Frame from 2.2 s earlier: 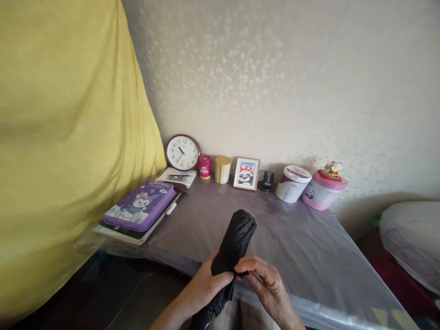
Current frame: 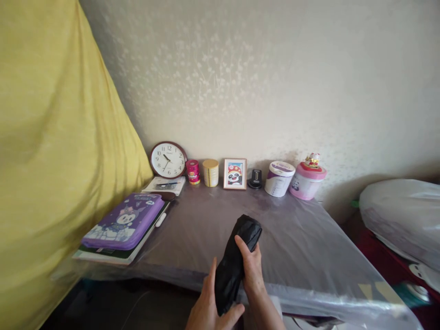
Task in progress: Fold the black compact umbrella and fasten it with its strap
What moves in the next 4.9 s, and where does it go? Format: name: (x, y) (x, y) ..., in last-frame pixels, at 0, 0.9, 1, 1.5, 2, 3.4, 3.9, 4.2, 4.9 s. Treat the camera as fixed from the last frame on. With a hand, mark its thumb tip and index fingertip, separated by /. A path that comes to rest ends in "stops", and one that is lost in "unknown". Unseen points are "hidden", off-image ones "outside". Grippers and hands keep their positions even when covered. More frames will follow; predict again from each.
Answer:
black compact umbrella: (235, 263) (223, 252) (222, 251) (221, 254) (221, 253) (223, 256) (223, 256) (223, 257) (220, 252)
left hand: (232, 298)/(214, 260) (214, 265)/(211, 255) (214, 265)/(210, 255) (211, 261)/(207, 256) (209, 260)/(207, 259) (208, 266)/(207, 254) (207, 268)/(207, 254) (208, 269)/(207, 255) (198, 259)/(193, 251)
right hand: (237, 237)/(242, 235) (221, 251)/(215, 241) (219, 251)/(213, 240) (219, 244)/(217, 245) (239, 250)/(236, 256) (228, 258)/(217, 246) (232, 262)/(221, 258) (232, 262)/(219, 251) (224, 267)/(209, 256)

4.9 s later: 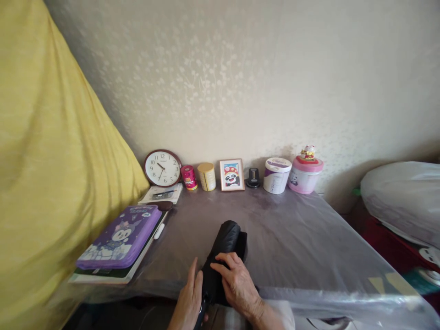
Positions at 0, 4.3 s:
black compact umbrella: (221, 259) (237, 253)
left hand: (199, 270)/(194, 261) (216, 295)/(216, 263)
right hand: (226, 275)/(210, 265) (282, 281)/(276, 275)

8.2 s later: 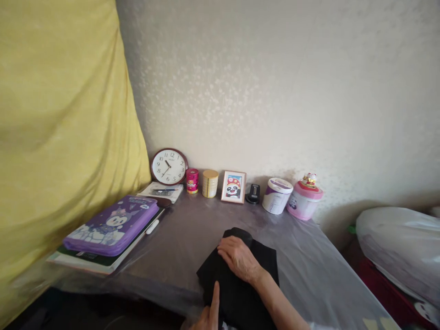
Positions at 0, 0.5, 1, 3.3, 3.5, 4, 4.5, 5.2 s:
right hand: (220, 250)/(218, 250) (286, 263)/(277, 257) (279, 290)/(267, 289) (221, 268)/(216, 266) (230, 275)/(224, 273) (236, 249)/(232, 240) (229, 256)/(224, 250) (281, 290)/(270, 275)

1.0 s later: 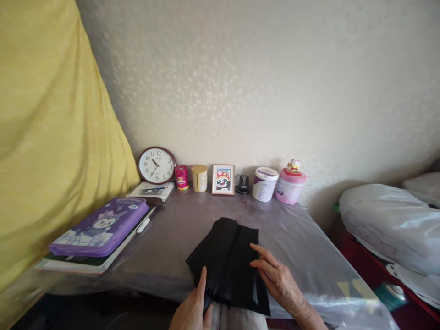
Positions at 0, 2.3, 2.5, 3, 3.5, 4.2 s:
right hand: (262, 267)/(252, 267) (209, 254)/(204, 253) (217, 259)/(212, 258) (224, 235)/(220, 228) (217, 242)/(213, 238) (265, 267)/(256, 255)

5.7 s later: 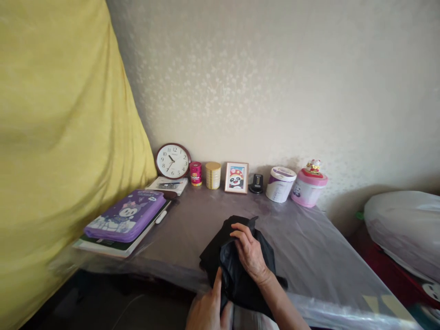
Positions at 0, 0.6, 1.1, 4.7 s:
right hand: (238, 239)/(231, 236) (224, 235)/(219, 233) (222, 238)/(218, 238) (234, 236)/(230, 231)

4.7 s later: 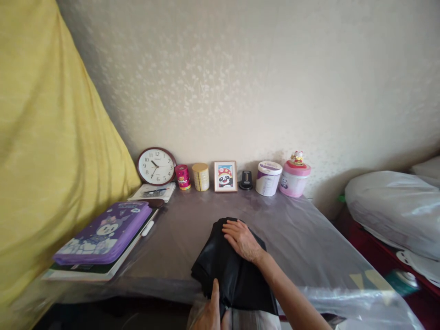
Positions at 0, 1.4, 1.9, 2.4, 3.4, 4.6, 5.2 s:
left hand: (220, 310)/(214, 281) (215, 303)/(211, 278) (214, 298)/(210, 278) (218, 299)/(214, 279) (215, 314)/(210, 272) (214, 306)/(211, 274) (213, 306)/(210, 275)
right hand: (226, 236)/(221, 232) (277, 278)/(266, 264) (274, 271)/(262, 267) (238, 236)/(231, 234) (207, 237)/(205, 237) (229, 220)/(225, 214) (215, 235)/(211, 229)

